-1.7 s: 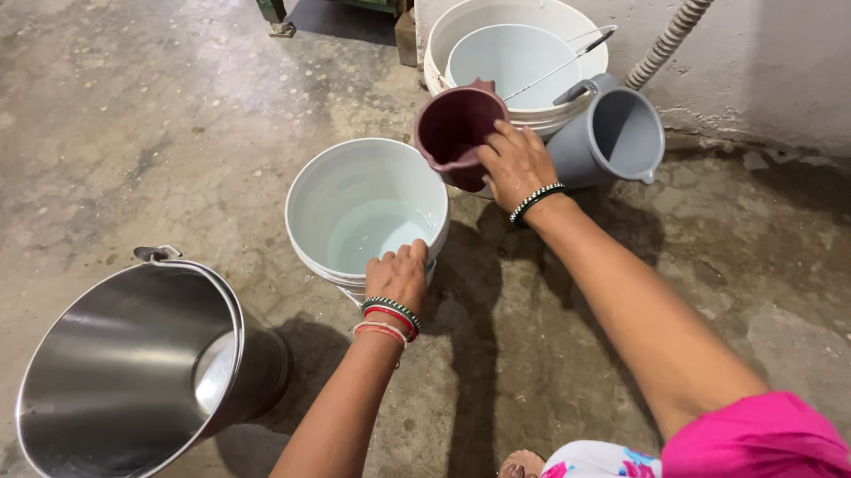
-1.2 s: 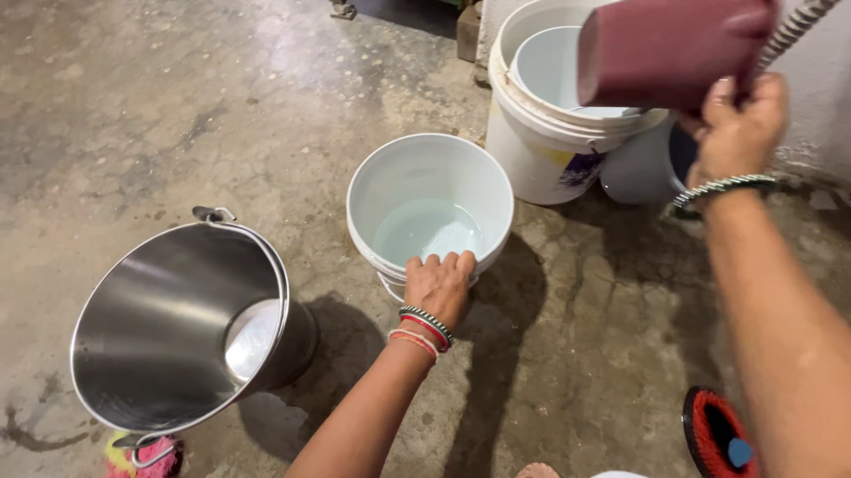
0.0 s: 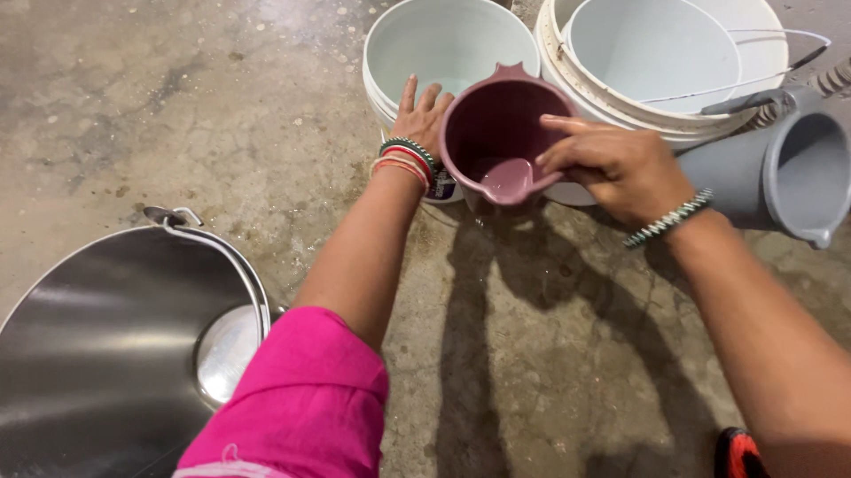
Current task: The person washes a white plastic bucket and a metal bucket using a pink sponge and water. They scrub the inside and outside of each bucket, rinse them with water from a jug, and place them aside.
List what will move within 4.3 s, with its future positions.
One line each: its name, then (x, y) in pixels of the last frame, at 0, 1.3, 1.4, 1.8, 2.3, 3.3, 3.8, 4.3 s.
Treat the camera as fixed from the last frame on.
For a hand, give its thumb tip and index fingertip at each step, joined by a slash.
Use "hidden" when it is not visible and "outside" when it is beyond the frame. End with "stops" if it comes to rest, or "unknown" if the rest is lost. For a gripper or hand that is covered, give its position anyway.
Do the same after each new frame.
small white plastic paint bucket: (445, 80) (437, 162) stops
maroon plastic mug: (508, 139) (472, 266) stops
stainless steel bucket: (133, 352) (133, 352) (133, 352) (133, 352) (133, 352) (197, 337) (287, 358) (331, 416)
pink and yellow scrubber: outside outside outside (168, 426) (136, 425) (213, 405) (302, 430) hidden
left hand: (462, 131)/(461, 106) (58, 376)/(37, 294) (12, 409)/outside (111, 397)/(91, 339) (113, 361)/(95, 313) (140, 313)/(77, 263) (211, 291)/(201, 254) (317, 314)/(328, 281)
right hand: (568, 175)/(549, 170) (28, 439)/outside outside (187, 477)/outside (63, 473)/(44, 445) (257, 401)/(211, 384) (319, 440)/(303, 407) (327, 407)/(321, 384)

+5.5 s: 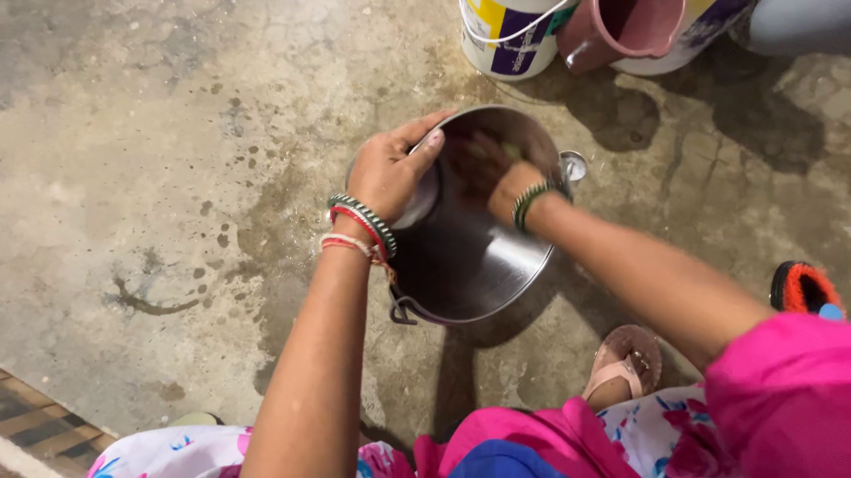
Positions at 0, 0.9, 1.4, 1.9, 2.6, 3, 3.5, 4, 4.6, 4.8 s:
stainless steel bucket: (465, 215) (474, 205) (458, 213) (452, 192) (458, 220) (464, 218) (436, 208) (449, 207) (456, 197) (464, 191)
pink and yellow scrubber: (481, 157) (400, 248) (403, 282) (440, 278) (502, 145) (499, 211) (463, 246) (454, 274) (486, 243) (473, 250)
left hand: (439, 136)/(448, 113) (414, 134)/(422, 109) (399, 146)/(406, 121) (374, 131)/(374, 117) (467, 196)/(454, 157) (421, 180)/(436, 120) (353, 173)/(378, 114) (391, 159)/(413, 109) (375, 158)/(403, 96) (387, 152)/(411, 92)
right hand: (455, 225)/(442, 197) (403, 262)/(398, 238) (423, 289)/(412, 271) (445, 309)/(434, 270) (487, 147)/(446, 155) (469, 267)/(450, 255) (473, 253)/(454, 248) (464, 270)/(443, 251) (492, 263)/(472, 249) (489, 259)/(470, 249)

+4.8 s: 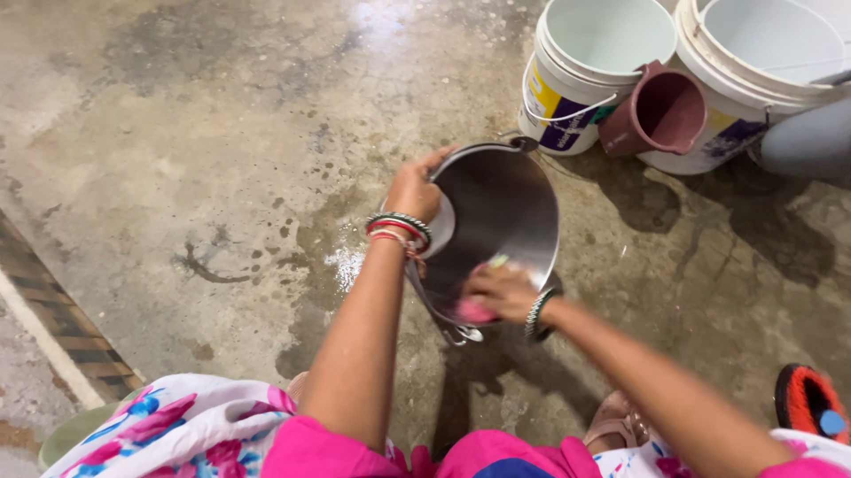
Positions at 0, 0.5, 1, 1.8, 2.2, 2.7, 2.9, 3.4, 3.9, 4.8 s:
stainless steel bucket: (481, 232) (473, 230) (481, 202) (484, 197) (494, 232) (492, 246) (496, 245) (492, 249) (488, 255) (494, 258)
pink and yellow scrubber: (479, 295) (497, 274) (460, 280) (446, 264) (533, 216) (473, 261) (453, 243) hidden hidden (538, 249)
left hand: (425, 189)/(454, 147) (430, 185)/(458, 147) (445, 202)/(407, 152) (432, 178)/(405, 155) (439, 179)/(444, 163) (442, 186)/(449, 167) (449, 188)/(459, 168) (460, 192)/(466, 172) (461, 197)/(468, 177) (456, 199)/(467, 177)
right hand: (492, 305)/(476, 293) (491, 306)/(481, 285) (472, 297)/(460, 270) (461, 287)/(451, 250) (518, 281)/(507, 257) (453, 264)/(456, 246) (444, 254)/(449, 228) (430, 240)/(433, 217) (414, 267)/(407, 263) (505, 295)/(501, 268)

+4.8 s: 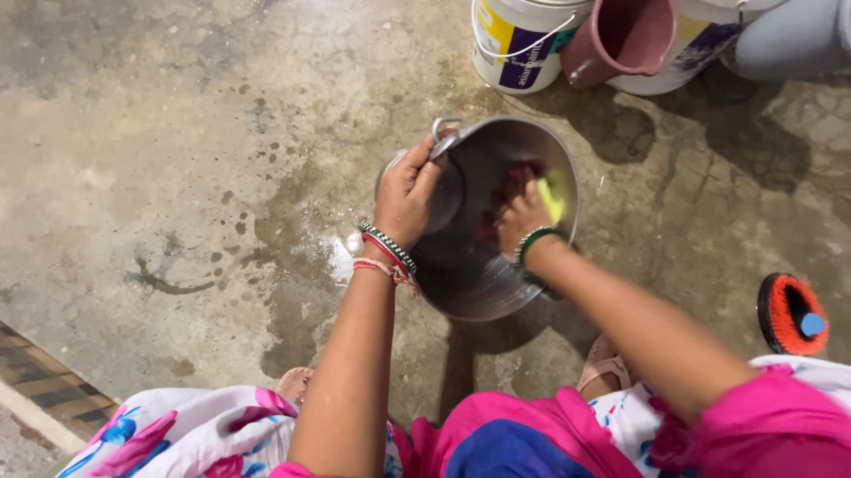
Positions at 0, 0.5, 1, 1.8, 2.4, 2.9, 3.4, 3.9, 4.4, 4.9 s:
stainless steel bucket: (485, 219) (438, 152) (447, 169) (488, 217) (489, 211) (495, 212) (500, 212) (495, 224) (491, 209) (486, 216)
pink and yellow scrubber: (529, 197) (449, 227) (539, 147) (464, 197) (456, 196) (464, 201) (458, 182) (455, 169) (440, 173) (440, 180)
left hand: (434, 161)/(442, 134) (366, 161)/(309, 139) (438, 218)/(405, 187) (430, 204)/(412, 213) (395, 199)/(397, 193) (430, 238)/(408, 209) (437, 204)/(406, 175) (379, 199)/(399, 223) (367, 197)/(393, 222) (368, 198)/(393, 221)
right hand: (501, 250)/(493, 222) (474, 237)/(446, 211) (533, 191)/(549, 130) (460, 211)/(464, 172) (443, 205)/(449, 179) (434, 208)/(433, 171) (445, 175)/(458, 159) (453, 144)/(447, 125) (424, 156)/(419, 141) (414, 168)/(413, 140)

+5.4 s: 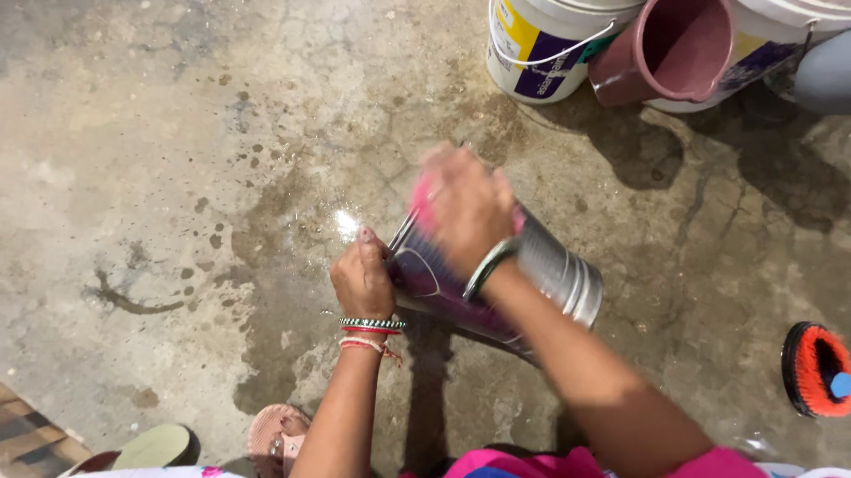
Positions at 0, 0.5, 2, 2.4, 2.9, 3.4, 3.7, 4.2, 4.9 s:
stainless steel bucket: (489, 263) (489, 253) (484, 287) (494, 294) (506, 281) (497, 285) (498, 291) (485, 311) (499, 294)
pink and yellow scrubber: (445, 206) (485, 254) (478, 212) (486, 213) (508, 212) (507, 202) (484, 149) (442, 157) (451, 206)
left hand: (362, 232)/(380, 260) (364, 217)/(387, 249) (394, 237)/(397, 253) (429, 213)/(425, 242) (411, 204)/(421, 247) (430, 237)/(418, 260) (419, 263)/(412, 280) (416, 226)/(413, 241) (433, 204)/(420, 205)
right hand: (436, 189)/(433, 161) (480, 236)/(485, 204) (480, 206)/(489, 191) (487, 202)/(492, 195) (487, 210)/(492, 180) (508, 180)/(501, 178) (465, 145)/(469, 153) (434, 175)/(444, 154) (446, 214)/(452, 190)

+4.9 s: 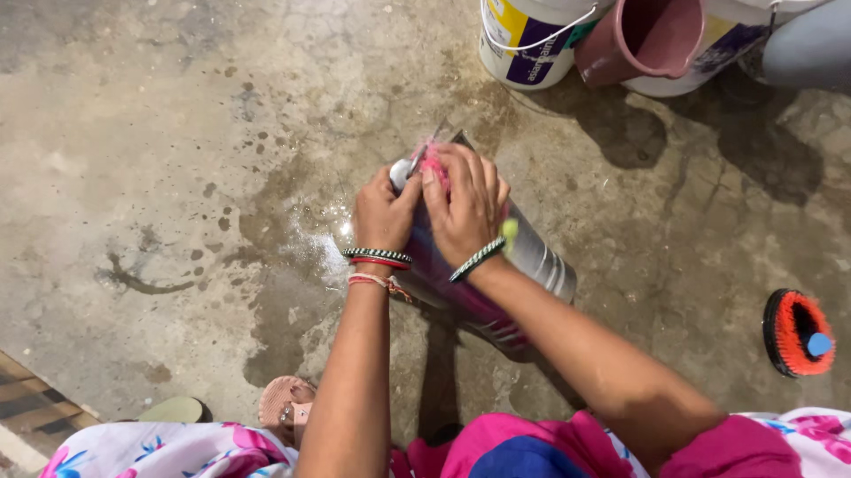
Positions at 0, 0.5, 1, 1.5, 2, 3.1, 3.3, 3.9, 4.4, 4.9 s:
stainless steel bucket: (481, 252) (451, 257) (448, 268) (478, 233) (476, 236) (472, 245) (452, 258) (466, 254) (459, 251) (472, 252)
pink and yellow scrubber: (439, 173) (419, 206) (415, 210) (437, 200) (428, 203) (430, 208) (463, 195) (434, 162) (449, 196) (409, 197)
left hand: (423, 171)/(412, 176) (353, 212)/(352, 229) (335, 225)/(349, 250) (380, 195)/(388, 222) (370, 201)/(377, 229) (348, 229)/(365, 239) (330, 240)/(356, 243) (399, 205)/(382, 193) (413, 204)/(392, 204) (406, 243)/(383, 220)
right hand: (434, 178)/(439, 159) (403, 200)/(399, 180) (382, 194)/(375, 167) (404, 186)/(405, 149) (386, 209)/(382, 169) (381, 209)/(385, 191) (420, 137)/(428, 151) (428, 149)/(414, 123) (511, 171)/(516, 158) (381, 214)/(383, 181)

